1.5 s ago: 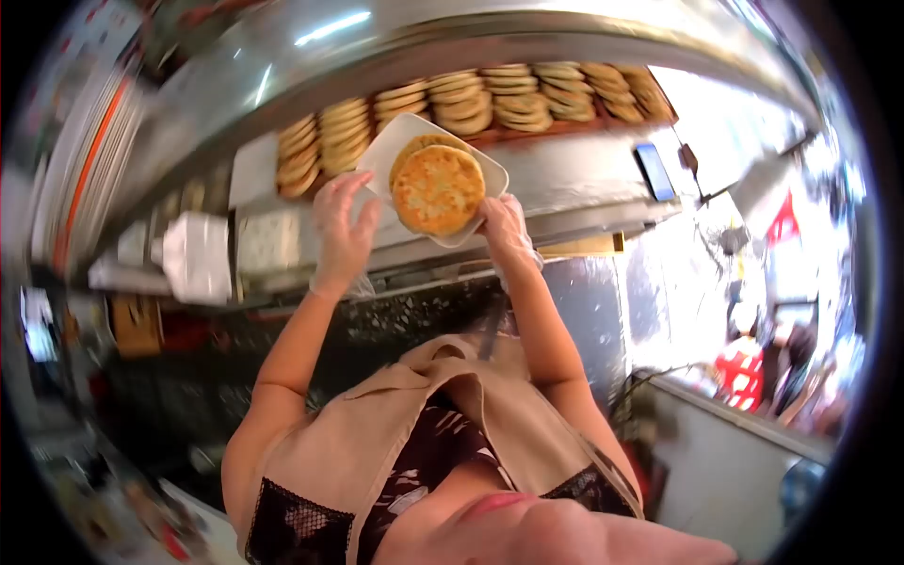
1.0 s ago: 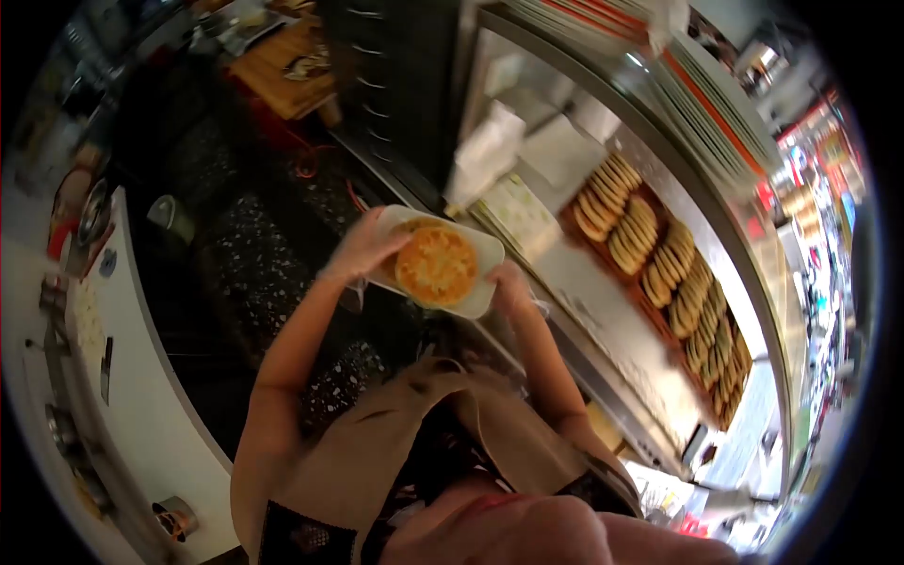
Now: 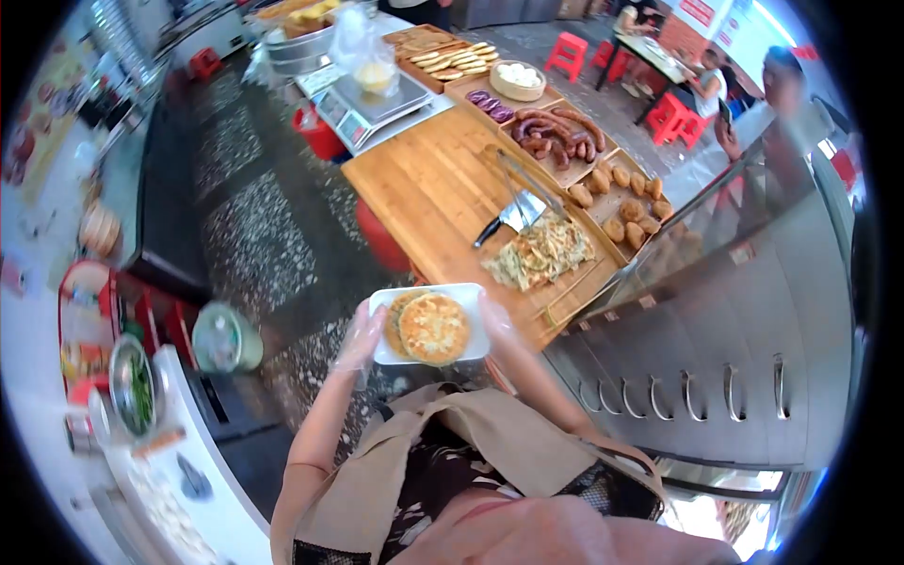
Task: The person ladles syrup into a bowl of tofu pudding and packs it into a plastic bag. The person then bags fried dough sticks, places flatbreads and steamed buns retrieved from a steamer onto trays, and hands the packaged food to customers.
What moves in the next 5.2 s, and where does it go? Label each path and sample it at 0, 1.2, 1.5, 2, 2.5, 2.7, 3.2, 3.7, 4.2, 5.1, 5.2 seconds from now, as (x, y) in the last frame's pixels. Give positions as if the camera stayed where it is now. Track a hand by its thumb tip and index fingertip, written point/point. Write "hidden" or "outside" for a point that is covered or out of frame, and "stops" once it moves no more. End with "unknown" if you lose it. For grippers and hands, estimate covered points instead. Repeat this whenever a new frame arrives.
white rectangular tray: (428, 323) (436, 95) (423, 27) outside (386, 20) (381, 23) (377, 26) (377, 26) hidden hidden hidden
golden round flatbread: (434, 326) (436, 94) (426, 27) outside (388, 20) (382, 23) (378, 25) (378, 25) hidden hidden hidden
darker round flatbread: (397, 321) (442, 97) (427, 30) outside (382, 22) (376, 23) hidden hidden hidden hidden hidden
left hand: (384, 307)/(382, 298) (360, 84)/(369, 85) (326, 43)/(330, 41) (334, 29)/(340, 22) (335, 27)/(341, 23) (335, 26)/(341, 22) (332, 27)/(343, 15) (335, 51)/(341, 38) (569, 8)/outside (671, 28)/(672, 18) (499, 15)/(498, 10)
right hand: (484, 293)/(467, 305) (471, 110)/(471, 124) (462, 30)/(461, 38) (417, 2)/(415, 9) (406, 18)/(405, 27) (399, 22)/(396, 30) outside/(386, 1) (384, 23)/(383, 34) (360, 204)/(368, 207) (619, 324)/(615, 318) (608, 328)/(602, 326)

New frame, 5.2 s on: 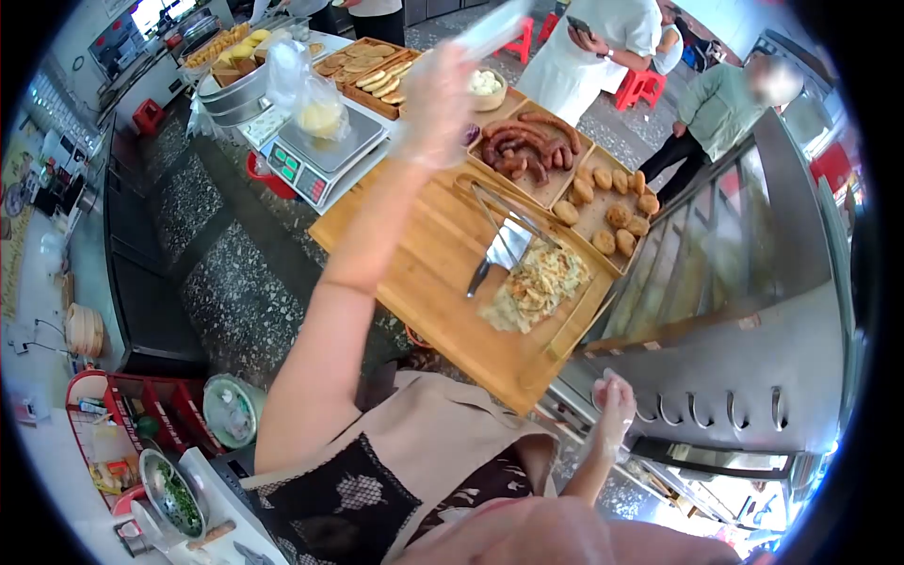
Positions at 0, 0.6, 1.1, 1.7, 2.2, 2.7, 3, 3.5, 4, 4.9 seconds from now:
white rectangular tray: (492, 31) (506, 281) (538, 404) (497, 420) (534, 408) (554, 407) (592, 445) (594, 447) (588, 469) (510, 371)
metal steamer drawer: hidden hidden (638, 418) (645, 417) (610, 466) (632, 478) (632, 478) (632, 478) (632, 478) (625, 425)
white steamed bun: hidden hidden hidden hidden (585, 441) (579, 439) (610, 462) (602, 459) (595, 486) (524, 380)
white steamed bun: hidden hidden hidden hidden (644, 501) (644, 501) (644, 501) (634, 491) (625, 461) (527, 343)
left hand: (469, 65)/(466, 58) (443, 293)/(452, 290) (518, 417)/(514, 420) (483, 451)/(479, 453) (513, 439)/(511, 441) (532, 440)/(532, 431) (557, 465)/(559, 463) (560, 471)/(564, 461) (556, 487)/(569, 472) (482, 419)/(483, 396)
right hand: (614, 380)/(609, 376) (556, 309)/(545, 305) (621, 419)/(622, 419) (627, 422)/(642, 407) (568, 502)/(576, 499) (571, 446)/(580, 427) (621, 471)/(648, 454) (642, 488)/(647, 477) (617, 465)/(634, 440) (626, 430)/(645, 430)

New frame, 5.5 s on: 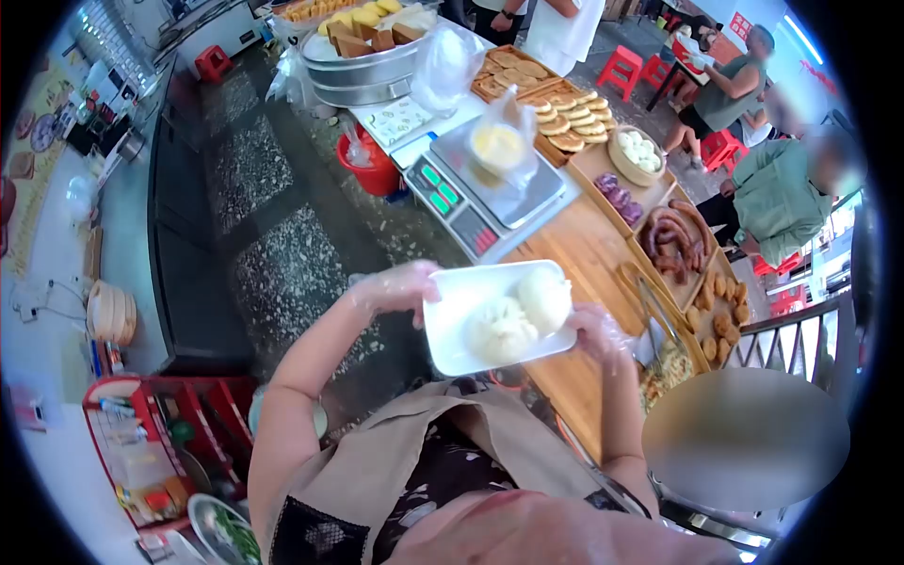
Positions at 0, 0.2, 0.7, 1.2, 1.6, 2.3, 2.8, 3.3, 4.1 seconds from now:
white rectangular tray: (499, 316) (492, 157) outside (468, 16) (468, 26) (473, 37) stops
white steamed bun: (501, 331) (498, 175) (476, 0) (468, 21) (468, 31) (472, 41) (465, 32) stops
white steamed bun: (542, 299) (532, 143) outside (481, 17) (481, 28) (484, 42) (475, 34) stops
left hand: (441, 295)/(456, 297) (433, 117)/(454, 133) (327, 37)/(322, 32) (308, 47)/(303, 41) (306, 49)/(306, 44) (306, 54)/(310, 50) (305, 57)/(299, 46) (292, 33)/(294, 36) outside
right hand: (567, 321)/(556, 318) (564, 182)/(547, 179) (496, 14)/(497, 15) (480, 27)/(485, 28) (476, 37)/(481, 38) (478, 53)/(481, 54) (425, 1)/outside (365, 54)/(371, 54) (338, 29)/(341, 32)

